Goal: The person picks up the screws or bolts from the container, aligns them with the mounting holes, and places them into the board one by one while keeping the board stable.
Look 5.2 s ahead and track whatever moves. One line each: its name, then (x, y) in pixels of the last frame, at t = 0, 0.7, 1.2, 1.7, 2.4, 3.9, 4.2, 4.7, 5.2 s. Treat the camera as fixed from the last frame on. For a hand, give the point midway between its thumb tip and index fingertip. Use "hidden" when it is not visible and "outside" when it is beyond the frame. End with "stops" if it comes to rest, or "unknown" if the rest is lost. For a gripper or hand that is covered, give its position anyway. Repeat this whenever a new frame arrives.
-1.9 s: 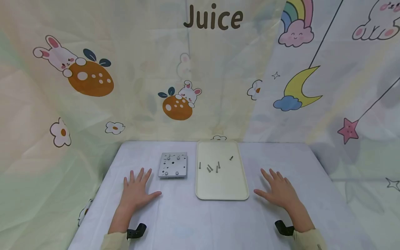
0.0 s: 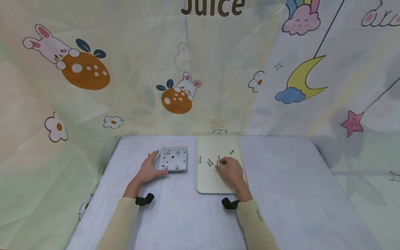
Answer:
small metal screw: (217, 162) (217, 162) (217, 162) (213, 162) (188, 157) (184, 161) stops
right hand: (219, 166) (217, 167) (220, 165) (215, 162) (189, 159) (198, 157) (219, 159) stops

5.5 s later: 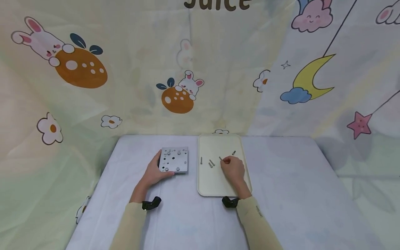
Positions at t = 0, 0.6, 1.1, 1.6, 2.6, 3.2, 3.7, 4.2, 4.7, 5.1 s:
small metal screw: (221, 159) (215, 152) (196, 145) (185, 150) (184, 152) stops
right hand: (224, 162) (217, 153) (196, 147) (186, 148) (184, 149) (219, 144) (236, 149) (236, 154) stops

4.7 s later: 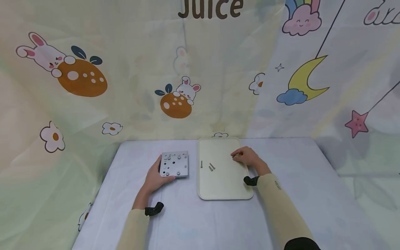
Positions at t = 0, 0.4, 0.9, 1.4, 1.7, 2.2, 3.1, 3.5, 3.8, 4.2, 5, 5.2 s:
short dark metal screw: (233, 156) (234, 155) (217, 152) (191, 150) (185, 152) stops
right hand: (234, 158) (234, 156) (218, 153) (193, 151) (186, 152) (184, 153) (186, 152) (203, 154) (212, 160) (214, 169) (212, 172) (213, 172)

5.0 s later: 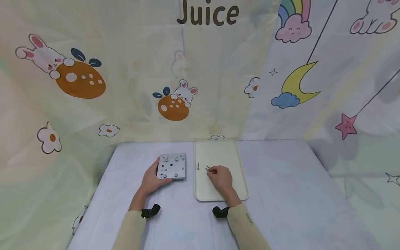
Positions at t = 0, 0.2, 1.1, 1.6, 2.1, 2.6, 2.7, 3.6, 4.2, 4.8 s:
small metal screw: (208, 170) (207, 170) (201, 169) (187, 159) (172, 162) (165, 167) stops
right hand: (209, 173) (209, 173) (203, 171) (189, 160) (173, 162) (166, 168) (165, 168) (171, 162) (203, 159) (216, 165)

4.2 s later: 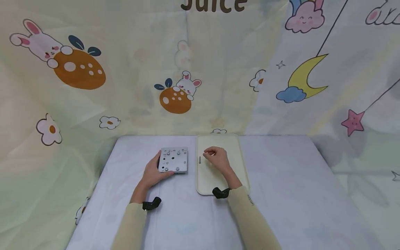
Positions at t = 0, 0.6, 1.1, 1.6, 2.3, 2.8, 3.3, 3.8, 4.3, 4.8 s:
small metal screw: (213, 160) (213, 160) (213, 159) (211, 158) (191, 146) (174, 148) (173, 148) (173, 149) stops
right hand: (205, 154) (218, 160) (217, 162) (214, 160) (192, 148) (176, 147) (174, 148) (173, 148) (177, 147) (200, 150)

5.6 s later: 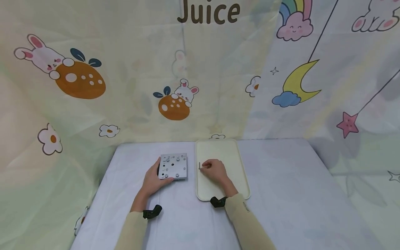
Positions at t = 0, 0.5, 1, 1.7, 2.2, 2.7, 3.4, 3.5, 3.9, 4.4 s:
small metal screw: (199, 166) (200, 166) (200, 164) (202, 161) (184, 153) (166, 155) (164, 155) stops
right hand: (203, 169) (201, 169) (202, 168) (203, 163) (184, 153) (167, 155) (164, 155) (163, 155) (163, 155) (166, 151)

